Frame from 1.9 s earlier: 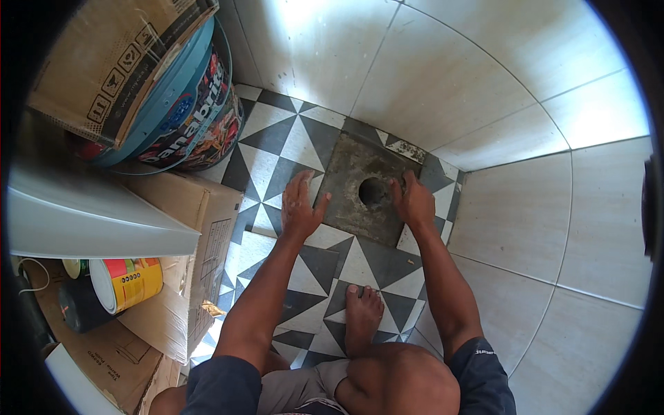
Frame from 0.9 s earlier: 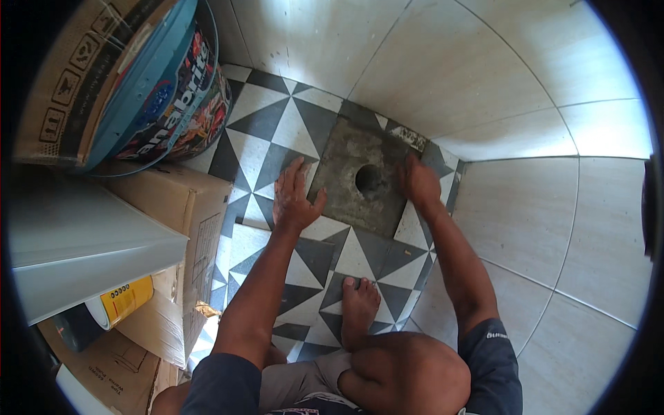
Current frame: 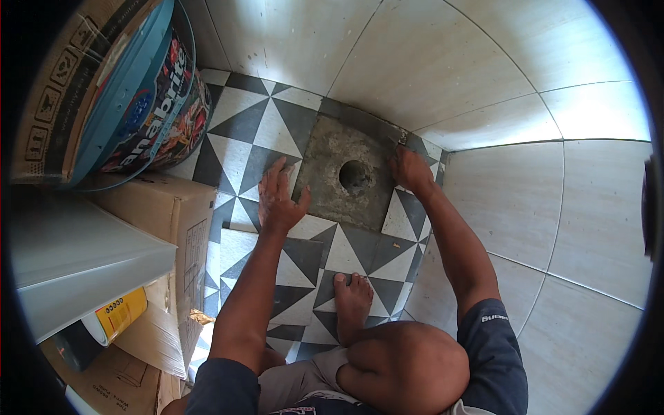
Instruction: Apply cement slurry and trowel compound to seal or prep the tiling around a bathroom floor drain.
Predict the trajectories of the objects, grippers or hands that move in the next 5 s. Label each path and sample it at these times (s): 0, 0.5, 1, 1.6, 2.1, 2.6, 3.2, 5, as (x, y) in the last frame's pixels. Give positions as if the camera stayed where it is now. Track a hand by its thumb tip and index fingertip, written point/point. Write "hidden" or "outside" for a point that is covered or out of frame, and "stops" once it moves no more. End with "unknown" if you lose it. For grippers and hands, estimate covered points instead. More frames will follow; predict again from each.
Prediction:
metal trowel with wooden handle: (386, 133) (381, 162) (370, 197) (371, 183) (352, 171) (373, 133) (382, 133) (368, 142)
right hand: (389, 161)/(397, 158) (379, 208)/(390, 192) (375, 231)/(378, 221) (377, 216)/(380, 212) (368, 206)/(370, 205) (387, 154)/(397, 157) (388, 159)/(395, 166) (382, 168)/(386, 182)

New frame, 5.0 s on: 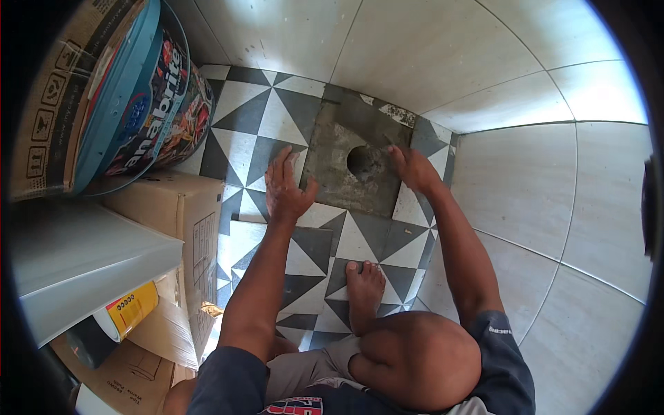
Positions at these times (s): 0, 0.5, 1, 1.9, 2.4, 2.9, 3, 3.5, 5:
metal trowel with wooden handle: (373, 128) (384, 154) (314, 185) (306, 166) (304, 165) (323, 162) (314, 160) (325, 156) (346, 154)
left hand: (308, 177)/(295, 153) (302, 179)/(289, 156) (267, 164)/(271, 147) (262, 159)/(272, 150) (265, 160)/(273, 151) (269, 163)/(277, 153) (269, 164)/(277, 154) (272, 163)/(280, 154) (277, 168)/(284, 159)
right hand: (389, 154)/(394, 168) (387, 191)/(388, 207) (321, 196)/(316, 214) (312, 168)/(303, 189) (312, 174)/(304, 194) (330, 171)/(320, 193) (322, 169)/(313, 191) (331, 163)/(319, 189) (357, 195)/(364, 196)

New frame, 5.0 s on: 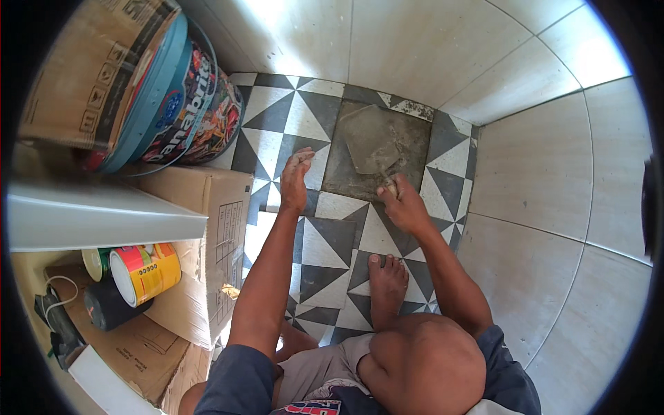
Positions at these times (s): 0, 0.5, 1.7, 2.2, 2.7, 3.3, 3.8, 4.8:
metal trowel with wooden handle: (373, 147) (366, 170) (361, 190) (370, 199) (373, 202) (408, 174) (371, 202) (364, 132)
left hand: (307, 161)/(315, 153) (324, 198)/(322, 181) (309, 198)/(301, 185) (325, 205)/(317, 192) (331, 210)/(318, 194) (336, 207)/(321, 191) (334, 210)/(321, 191) (334, 208)/(321, 183)
right hand: (385, 187)/(393, 189) (390, 201)/(393, 191) (387, 223)/(395, 209) (385, 232)/(392, 222) (388, 233)/(396, 224) (400, 217)/(409, 212) (386, 234)/(393, 224) (388, 166)/(397, 157)

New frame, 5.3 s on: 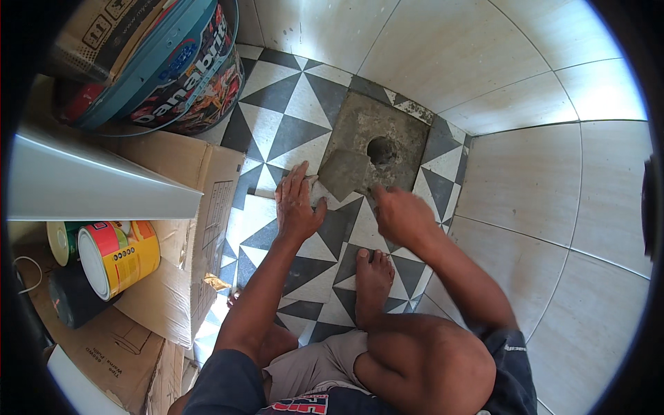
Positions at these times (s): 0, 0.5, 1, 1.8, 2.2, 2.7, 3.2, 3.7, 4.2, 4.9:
metal trowel with wooden handle: (348, 176) (392, 155) (400, 168) (379, 119) (370, 103) (427, 136) (429, 123) (424, 120) (428, 135) (401, 153)
left hand: (320, 200)/(309, 181) (318, 201)/(310, 183) (318, 201)/(309, 183) (318, 200)/(311, 181) (318, 199)/(311, 181) (317, 204)/(310, 187) (319, 203)/(311, 184) (326, 162)/(314, 139) (332, 192)/(328, 162) (329, 195)/(326, 165)
right hand: (382, 210)/(383, 198) (439, 169)/(428, 161) (443, 172)/(436, 165) (419, 145)/(421, 136) (396, 119)/(408, 118) (445, 158)/(457, 170) (451, 144)/(456, 148) (441, 146)/(439, 155) (437, 157)/(444, 164) (434, 179)/(435, 185)

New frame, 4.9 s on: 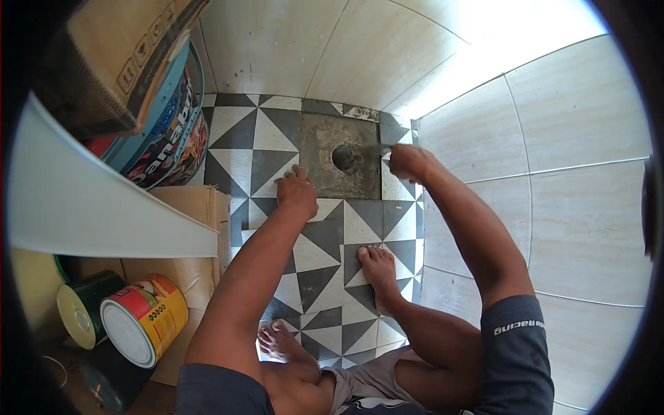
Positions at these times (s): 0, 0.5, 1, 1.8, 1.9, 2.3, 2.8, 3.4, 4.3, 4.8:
metal trowel with wooden handle: (365, 153) (372, 125) (393, 138) (386, 148) (376, 163) (388, 197) (374, 172) (382, 154) (386, 172) (363, 182)
right hand: (400, 165)/(402, 170) (388, 148)/(395, 161) (383, 157)/(385, 169) (375, 170)/(379, 180) (369, 189)/(369, 201) (375, 213)/(364, 221) (367, 187)/(354, 197) (371, 170)/(361, 182) (382, 190)/(371, 201) (356, 197)/(342, 208)

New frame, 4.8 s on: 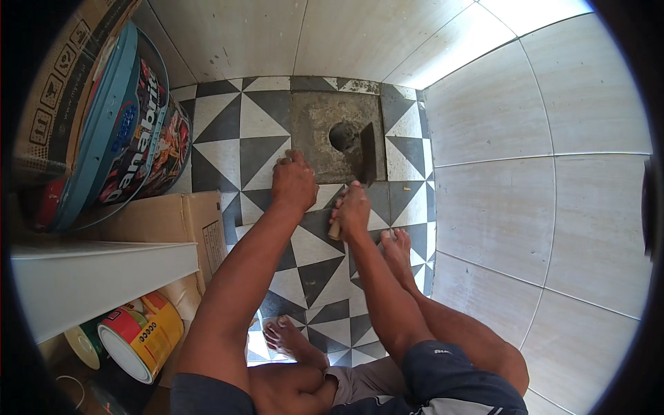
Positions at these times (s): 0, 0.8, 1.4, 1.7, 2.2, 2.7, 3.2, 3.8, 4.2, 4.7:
metal trowel with wooden handle: (366, 162) (385, 140) (376, 162) (374, 163) (356, 171) (360, 172) (375, 140) (367, 149) (371, 145) (373, 118)
left hand: (312, 187)/(299, 165) (316, 183)/(302, 165) (313, 183)/(299, 167) (316, 187)/(300, 169) (300, 173)/(294, 150) unknown
right hand: (359, 178)/(345, 191) (367, 161)/(354, 174) (398, 181)/(413, 184) (393, 183)/(402, 188) (382, 177)/(391, 182) (387, 178)/(395, 180) (390, 168)/(397, 174) (375, 175)/(384, 180) (382, 166)/(388, 166) (396, 138)/(404, 142)

